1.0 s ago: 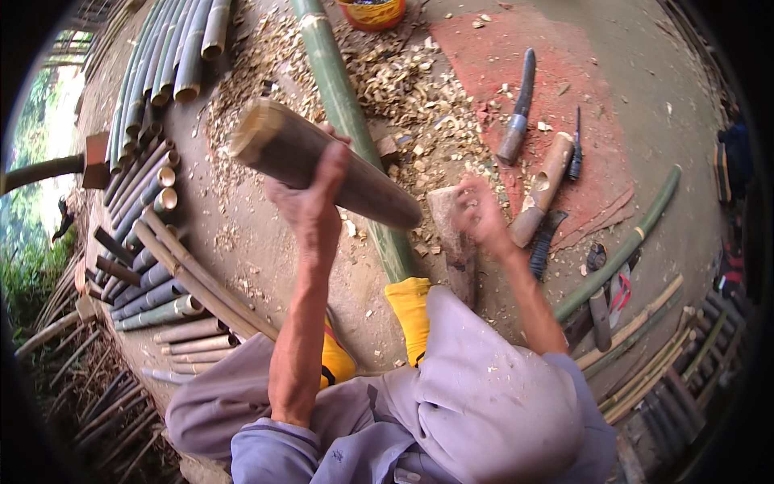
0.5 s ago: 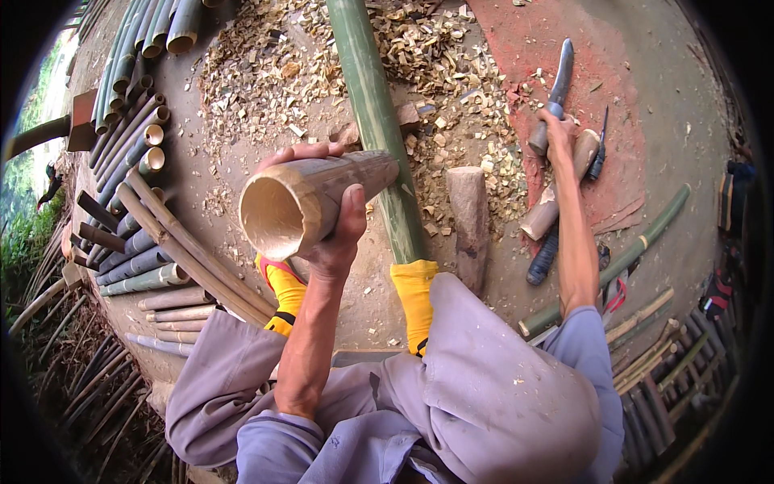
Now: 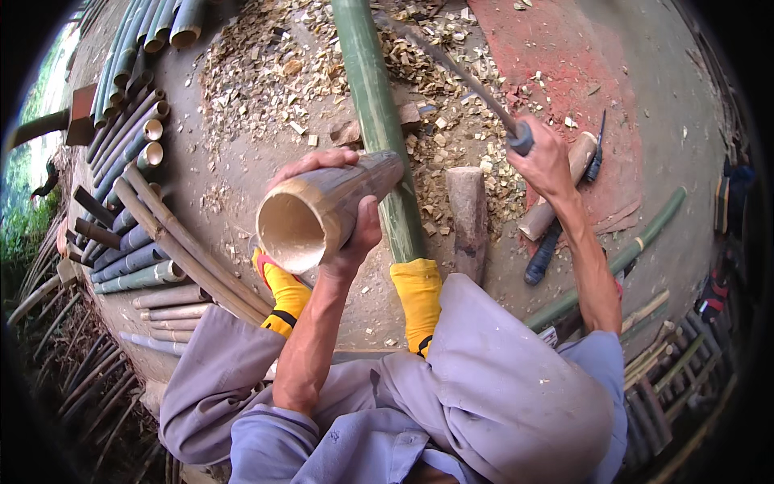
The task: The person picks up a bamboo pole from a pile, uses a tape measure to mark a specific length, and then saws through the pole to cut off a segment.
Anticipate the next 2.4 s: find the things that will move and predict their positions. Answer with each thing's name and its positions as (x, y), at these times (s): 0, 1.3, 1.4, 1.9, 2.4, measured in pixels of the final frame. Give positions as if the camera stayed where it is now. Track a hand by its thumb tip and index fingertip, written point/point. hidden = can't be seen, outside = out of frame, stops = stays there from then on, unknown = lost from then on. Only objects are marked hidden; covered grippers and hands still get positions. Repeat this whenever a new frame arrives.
short dark bamboo tube: (329, 203) (337, 211) (337, 210) (334, 210) (482, 116)
machete with grey handle: (466, 82) (458, 149) (448, 152) (456, 191) (569, 194)
left hand: (370, 199)/(304, 157) (389, 215)/(317, 170) (388, 218)/(316, 172) (384, 220)/(311, 169) (508, 89)/(464, 67)
right hand: (512, 143)/(521, 132) (512, 174)/(526, 154) (506, 173)/(518, 151) (514, 199)/(527, 177) (558, 251)/(582, 225)

